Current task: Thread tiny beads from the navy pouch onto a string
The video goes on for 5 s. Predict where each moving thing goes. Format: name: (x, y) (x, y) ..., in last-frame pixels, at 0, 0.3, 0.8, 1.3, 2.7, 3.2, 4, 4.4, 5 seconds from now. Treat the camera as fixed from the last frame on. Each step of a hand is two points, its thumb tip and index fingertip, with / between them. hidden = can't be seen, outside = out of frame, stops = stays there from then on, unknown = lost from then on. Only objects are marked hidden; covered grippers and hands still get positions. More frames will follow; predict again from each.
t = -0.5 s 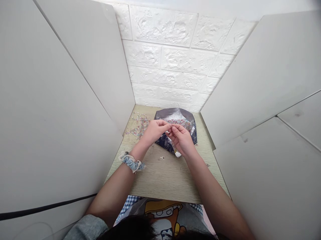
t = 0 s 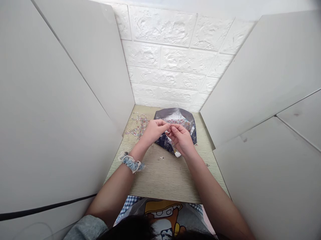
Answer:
left hand: (172, 125)/(169, 130) (171, 125)/(168, 130) (171, 125)/(167, 130) (171, 126)/(167, 131) (171, 124)/(170, 130) (171, 124)/(172, 128) (167, 121)/(161, 130) (171, 122)/(172, 123) (163, 116)/(166, 122)

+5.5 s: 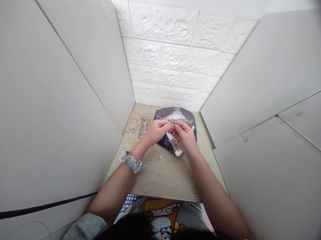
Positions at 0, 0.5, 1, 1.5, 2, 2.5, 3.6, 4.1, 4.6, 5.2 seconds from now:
right hand: (175, 126)/(174, 123) (174, 127)/(173, 124) (174, 127)/(172, 126) (174, 127)/(172, 125) (174, 126)/(172, 125) (174, 126)/(171, 125) (171, 130)/(168, 130) (172, 129)/(168, 129) stops

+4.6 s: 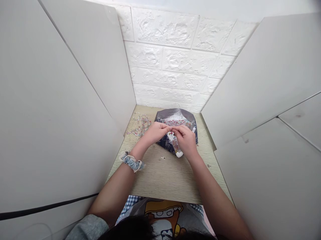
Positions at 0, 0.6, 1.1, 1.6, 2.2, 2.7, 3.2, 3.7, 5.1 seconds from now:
left hand: (174, 128)/(169, 136) (175, 127)/(174, 131) (174, 126)/(173, 131) (175, 128)/(173, 132) (174, 125)/(172, 131) (175, 126)/(172, 134) (176, 127)/(174, 134) (176, 128)/(174, 135) (175, 128)/(171, 137)
right hand: (173, 130)/(169, 130) (174, 130)/(170, 128) (174, 129)/(170, 128) (175, 130)/(172, 130) (173, 129)/(174, 129) stops

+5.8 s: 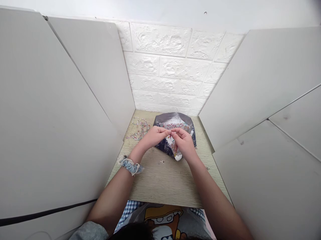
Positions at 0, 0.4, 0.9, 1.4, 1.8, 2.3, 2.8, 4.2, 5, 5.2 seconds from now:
thin clear beading string: (171, 132) (171, 132) (171, 133) (174, 132) (178, 133) (178, 136) (177, 137) (172, 133) (172, 131) (173, 130)
left hand: (172, 131)/(164, 139) (173, 131)/(165, 139) (174, 132)/(162, 139) (166, 133)/(167, 135) (163, 134)/(164, 137) (168, 136)/(172, 140) (175, 141)/(180, 141) (171, 135)/(172, 136) (172, 131)/(172, 131) (172, 130)/(172, 130)
right hand: (171, 132)/(170, 133) (171, 133)/(169, 134) (172, 135)/(168, 134) (182, 131)/(180, 132) (195, 128)/(196, 131) (187, 128)/(188, 133) (179, 128)/(177, 130) (174, 129)/(170, 129) (173, 131)/(170, 132) (177, 128)/(171, 132)

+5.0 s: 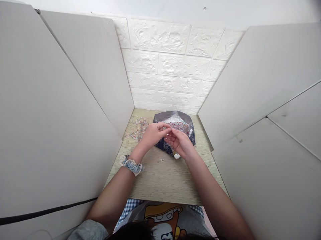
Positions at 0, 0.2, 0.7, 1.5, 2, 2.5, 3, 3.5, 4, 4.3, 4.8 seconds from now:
left hand: (171, 129)/(171, 130) (171, 129)/(171, 129) (172, 129)/(173, 128) (167, 123)/(168, 126) (162, 126)/(166, 120) (169, 130)/(165, 119) (166, 128)/(170, 124) (171, 136)/(172, 118) (162, 135)/(169, 120) (163, 131)/(171, 128) (174, 129)/(173, 126)
right hand: (172, 129)/(169, 130) (176, 126)/(170, 130) (172, 129)/(170, 130) (175, 128)/(172, 130) (174, 128)/(171, 130) (170, 131)/(170, 131) (174, 129)/(171, 130) (170, 132)/(167, 133) (183, 125)/(182, 126) (189, 123)/(188, 124) (175, 130)/(175, 132)

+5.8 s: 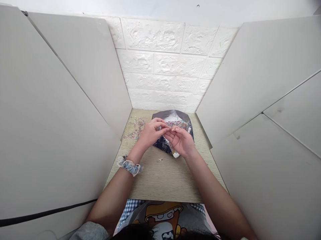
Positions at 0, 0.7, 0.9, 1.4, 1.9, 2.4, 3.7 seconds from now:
right hand: (175, 129)/(175, 131) (172, 129)/(173, 130) (171, 129)/(171, 130) (170, 129)/(169, 128) (172, 127)/(170, 127) (173, 127)/(172, 127) (171, 129)/(168, 130)

